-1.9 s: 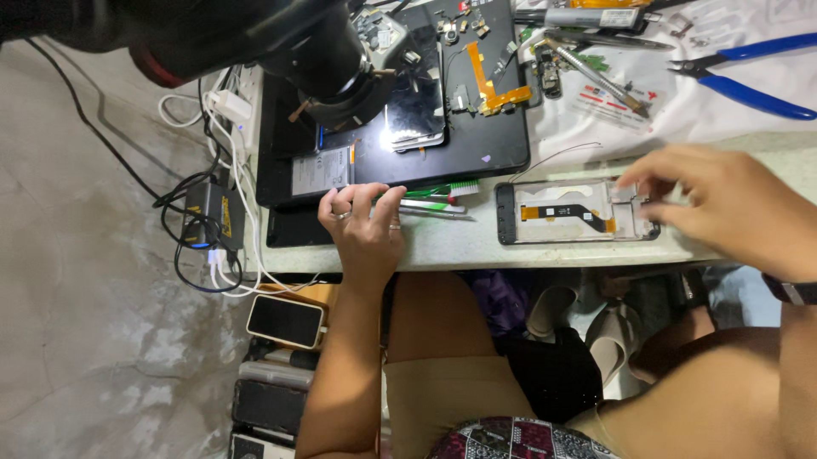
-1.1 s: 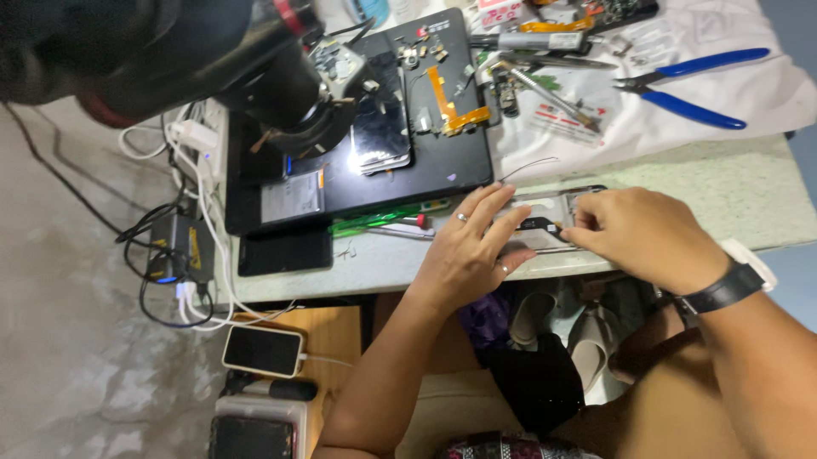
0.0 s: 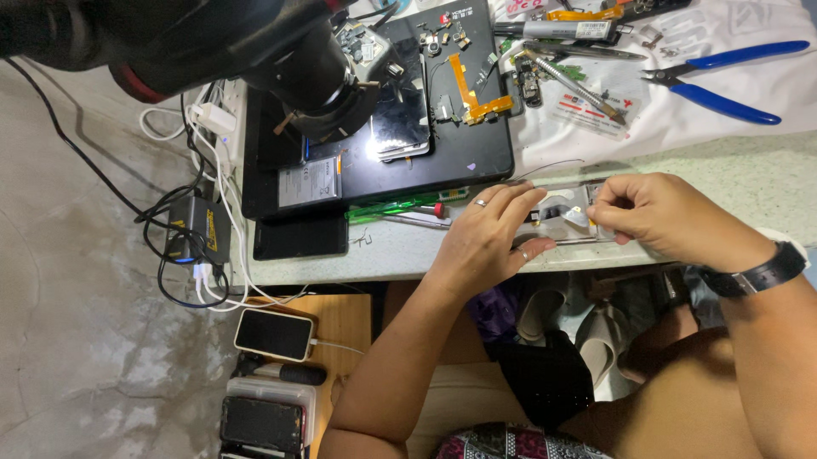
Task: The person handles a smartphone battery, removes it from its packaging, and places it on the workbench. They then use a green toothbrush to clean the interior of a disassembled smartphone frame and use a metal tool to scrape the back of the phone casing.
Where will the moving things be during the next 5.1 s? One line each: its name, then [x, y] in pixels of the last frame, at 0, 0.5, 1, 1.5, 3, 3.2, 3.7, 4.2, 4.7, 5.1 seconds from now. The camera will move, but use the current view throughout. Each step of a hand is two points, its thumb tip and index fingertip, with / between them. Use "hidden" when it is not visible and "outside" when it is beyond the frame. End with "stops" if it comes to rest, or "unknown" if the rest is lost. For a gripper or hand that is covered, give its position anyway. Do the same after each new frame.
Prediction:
left hand: [553, 245]/[540, 191] [553, 247]/[538, 191] [552, 248]/[535, 191] [550, 248]/[529, 196] [487, 254]/[507, 227] [500, 255]/[513, 237] [497, 239]/[504, 242] [499, 233]/[509, 238] [500, 237]/[513, 238] [491, 229]/[506, 233]
right hand: [589, 213]/[597, 227] [595, 213]/[595, 225] [589, 213]/[595, 221] [561, 214]/[580, 219] [588, 204]/[608, 208] [585, 194]/[606, 191] [542, 280]/[537, 258] [543, 273]/[537, 255] [546, 270]/[536, 253] [538, 269]/[536, 249]

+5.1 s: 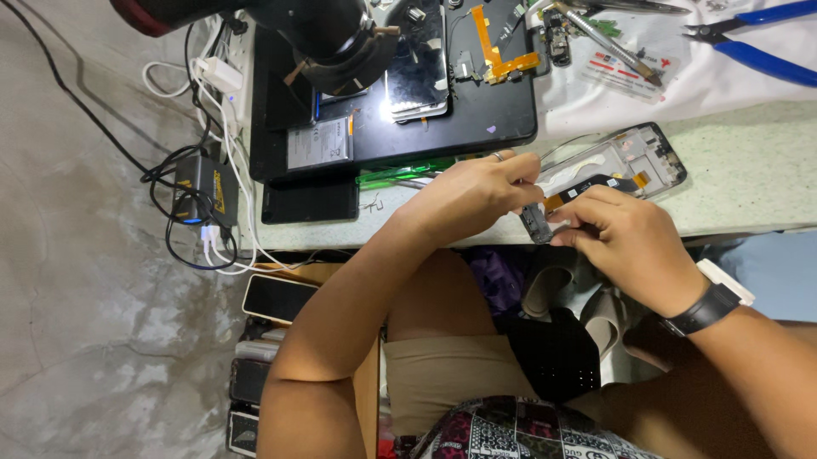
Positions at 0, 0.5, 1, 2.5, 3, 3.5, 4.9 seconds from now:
left hand: [510, 198]/[526, 203] [518, 208]/[560, 158] [511, 209]/[556, 170] [533, 230]/[517, 185] [536, 234]/[519, 190] [538, 230]/[516, 187] [497, 196]/[504, 182]
right hand: [558, 241]/[557, 220] [552, 239]/[552, 199] [543, 231]/[552, 211] [543, 239]/[567, 225] [544, 240]/[570, 228] [543, 239]/[567, 229] [549, 244]/[560, 216]

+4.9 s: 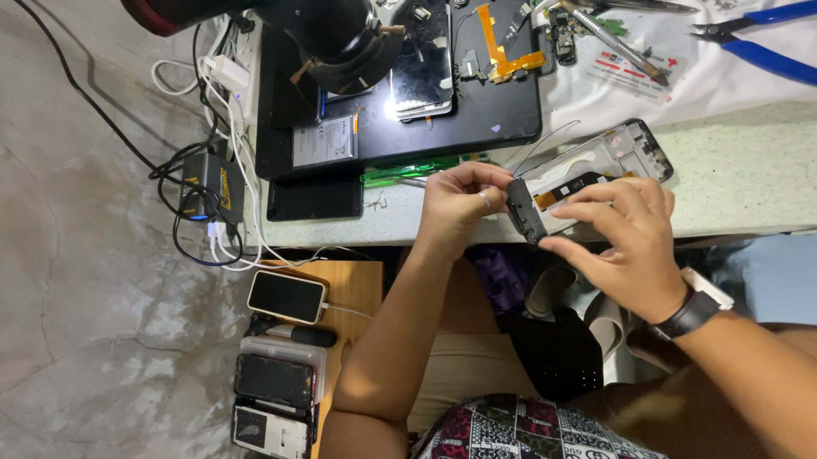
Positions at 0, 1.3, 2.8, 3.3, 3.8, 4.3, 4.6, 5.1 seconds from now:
smartphone screen and frame with flex cable: [588, 180] [589, 177] [590, 182] [599, 196] [605, 200] [597, 203] stops
left hand: [500, 195]/[507, 181] [513, 192]/[514, 176] [514, 196]/[515, 167] [522, 204]/[519, 186] [532, 202]/[521, 172] [525, 189]/[507, 172] [528, 193]/[508, 172] [529, 201]/[521, 168]
right hand: [550, 241]/[561, 215] [541, 239]/[537, 212] [540, 248]/[540, 176] [539, 247]/[546, 172] [538, 244]/[550, 171] [537, 244]/[540, 175] stops

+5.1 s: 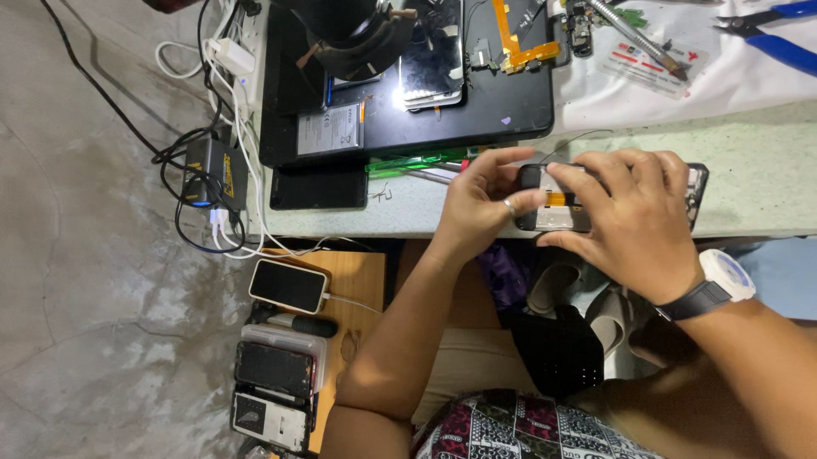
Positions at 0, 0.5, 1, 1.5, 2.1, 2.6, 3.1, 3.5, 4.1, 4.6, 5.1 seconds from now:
smartphone screen and frame with flex cable: [610, 198] [599, 155] [582, 139] [588, 141] [602, 134] [586, 147] [597, 140] [594, 159] [593, 154] [588, 159] [586, 170]
left hand: [540, 196]/[534, 161] [522, 182]/[511, 145] [519, 178]/[504, 144] [517, 177]/[502, 146] [538, 192]/[546, 190] [539, 213]/[528, 225] [507, 179]/[494, 133] [503, 178]/[503, 142] [601, 260]/[585, 202] [594, 261]/[590, 205] [515, 242]/[526, 236]
right hand: [545, 242]/[554, 168] [752, 155]/[779, 131] [606, 171]/[622, 144] [610, 213]/[610, 203] [615, 189]/[639, 117] [657, 140]/[643, 125] [656, 153]/[656, 142] [651, 161]/[655, 146] [649, 146]/[657, 132] [638, 157]/[648, 144] [635, 172]/[645, 162]

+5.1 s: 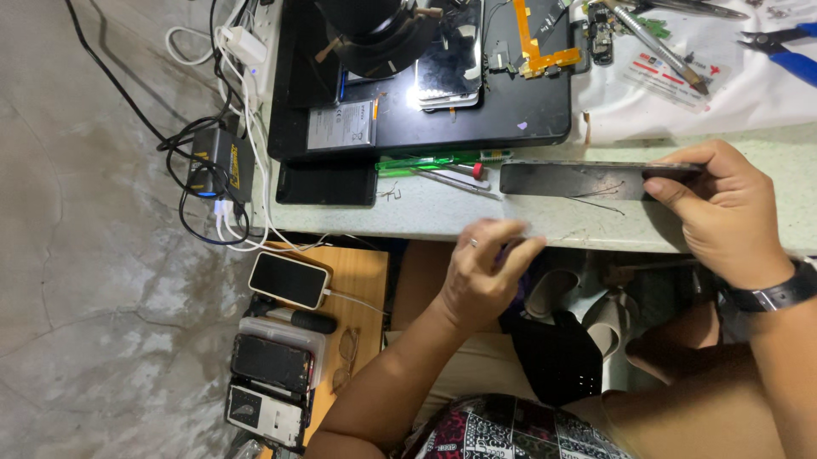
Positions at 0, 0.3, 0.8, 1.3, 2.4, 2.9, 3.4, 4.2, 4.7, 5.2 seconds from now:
green toothbrush: [440, 161] [440, 161] [440, 161] [437, 164] [464, 150] [471, 125] stops
metal precision knife: [660, 50] [660, 50] [660, 50] [660, 50] hidden hidden [670, 45] [458, 152] [440, 165] [446, 176]
left hand: [526, 250]/[538, 244] [548, 255]/[550, 250] [457, 197]/[470, 182] [454, 182]/[470, 168] [438, 156]/[440, 147] [464, 113]/[472, 97] [676, 57]/[665, 55] [446, 163]/[458, 127] [451, 175]/[460, 151] [479, 166]/[469, 156]
right hand: [650, 185]/[661, 175] [648, 185]/[659, 174] [648, 182]/[661, 170] [652, 179]/[666, 168] [662, 188]/[673, 177] [661, 187]/[672, 175] [662, 188]/[674, 173] [652, 172]/[664, 159] [644, 166]/[653, 138] [648, 163]/[657, 136]

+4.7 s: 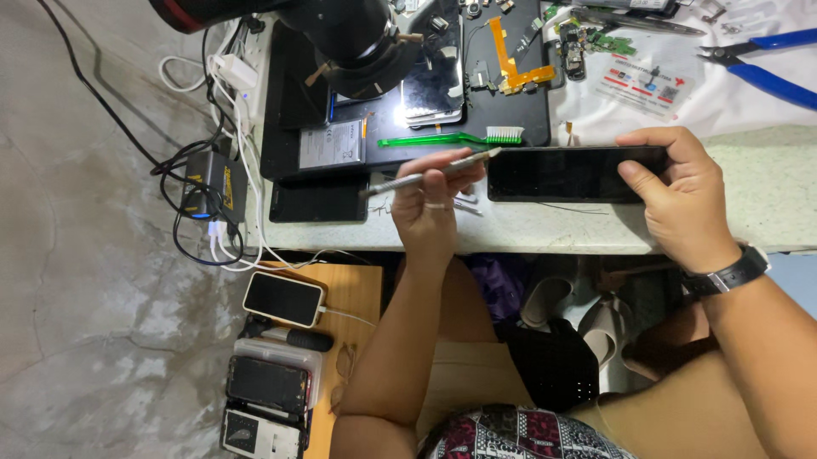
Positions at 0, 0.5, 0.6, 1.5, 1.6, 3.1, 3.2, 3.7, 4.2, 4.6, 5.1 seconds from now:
metal precision knife: [430, 172] [436, 183] [437, 181] [441, 178] [445, 177] [506, 167] [508, 167] [509, 171] [511, 187] [509, 205] [505, 160]
left hand: [440, 181]/[448, 159] [467, 172]/[457, 163] [469, 171]/[461, 161] [475, 165]/[468, 156] [480, 168]/[472, 157] [541, 164]/[523, 153] [543, 165]/[524, 154] [546, 169]/[527, 157] [550, 179]/[529, 171] [553, 189]/[530, 185] [549, 165]/[522, 151]
right hand: [622, 168]/[628, 141] [625, 165]/[632, 140] [627, 164]/[632, 139] [633, 179]/[636, 123] [628, 176]/[638, 127] [620, 177]/[645, 141] [619, 177]/[644, 142] [618, 177]/[643, 145] [619, 175]/[644, 153] [611, 170]/[641, 162] [614, 177]/[644, 163]

